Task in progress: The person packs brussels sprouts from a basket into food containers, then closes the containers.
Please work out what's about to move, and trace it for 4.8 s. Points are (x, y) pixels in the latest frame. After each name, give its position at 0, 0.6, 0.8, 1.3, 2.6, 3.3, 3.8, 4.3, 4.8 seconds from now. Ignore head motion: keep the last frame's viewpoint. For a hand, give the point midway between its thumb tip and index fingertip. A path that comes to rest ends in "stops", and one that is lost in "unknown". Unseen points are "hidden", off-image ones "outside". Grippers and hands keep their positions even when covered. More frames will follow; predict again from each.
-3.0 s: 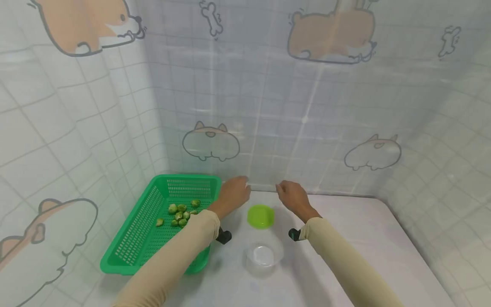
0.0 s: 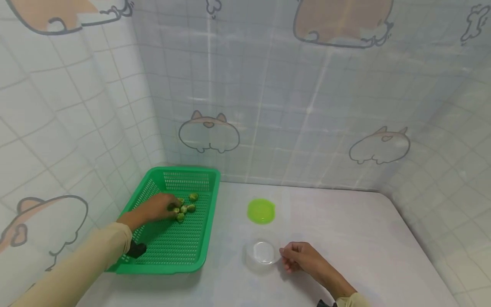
brussels sprout: hidden hidden hidden hidden (222, 222) (249, 233) (259, 240) (261, 240) (265, 242)
left hand: (170, 211) (169, 212) (168, 211) (171, 211) (215, 225) (244, 237) (255, 245) (257, 244) (261, 246)

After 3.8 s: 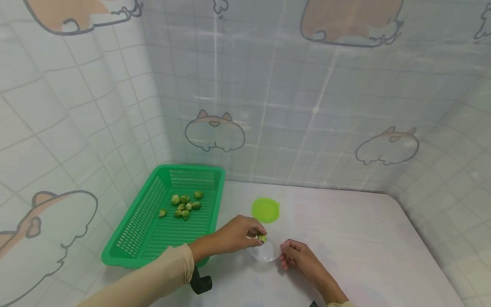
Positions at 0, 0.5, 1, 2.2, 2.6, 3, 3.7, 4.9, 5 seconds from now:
brussels sprout: (262, 239) (265, 238) (268, 241) (272, 249) (271, 253) stops
left hand: (258, 243) (261, 243) (264, 245) (265, 252) (263, 244) (258, 236) (220, 210) (166, 203) (165, 203)

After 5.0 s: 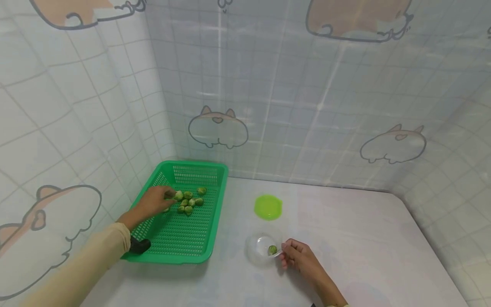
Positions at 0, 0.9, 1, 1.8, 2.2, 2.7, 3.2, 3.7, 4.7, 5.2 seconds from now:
brussels sprout: (166, 209) hidden hidden hidden (177, 205) (182, 206) (189, 206) (199, 207) (232, 218) (250, 226)
left hand: (168, 198) (162, 206) (162, 206) (167, 208) (172, 208) (177, 208) (185, 209) (195, 211) (229, 222) (247, 232)

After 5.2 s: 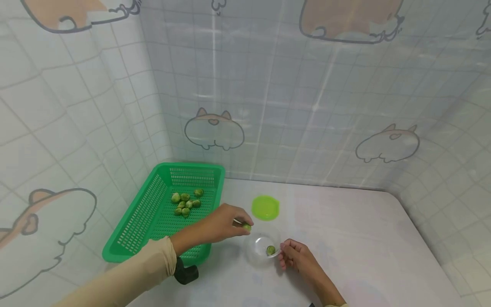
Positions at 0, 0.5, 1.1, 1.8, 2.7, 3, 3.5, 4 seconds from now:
brussels sprout: (247, 228) (256, 231) (265, 237) (269, 243) hidden hidden (263, 246) (263, 246)
left hand: (244, 233) (253, 237) (262, 243) (267, 249) (265, 249) (265, 246) (265, 241) (260, 230)

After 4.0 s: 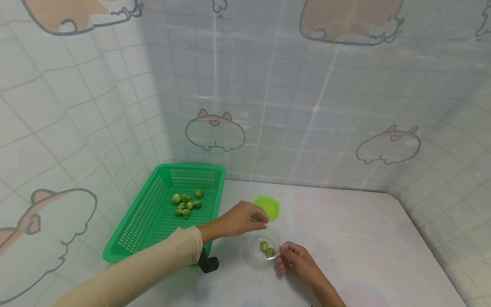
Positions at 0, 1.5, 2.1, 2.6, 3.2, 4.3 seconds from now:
left hand: (261, 228) (203, 188) (195, 197) (194, 200) (193, 204) (192, 204)

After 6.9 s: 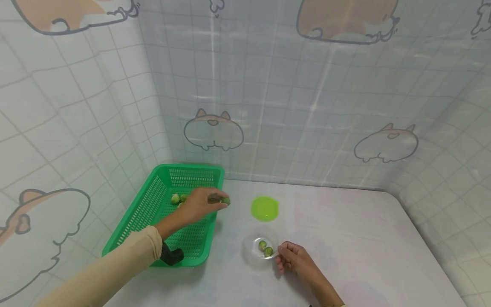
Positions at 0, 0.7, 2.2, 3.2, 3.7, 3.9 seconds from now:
brussels sprout: (226, 201) (238, 211) (262, 243) hidden hidden hidden
left hand: (221, 204) (233, 215) (258, 250) (256, 260) stops

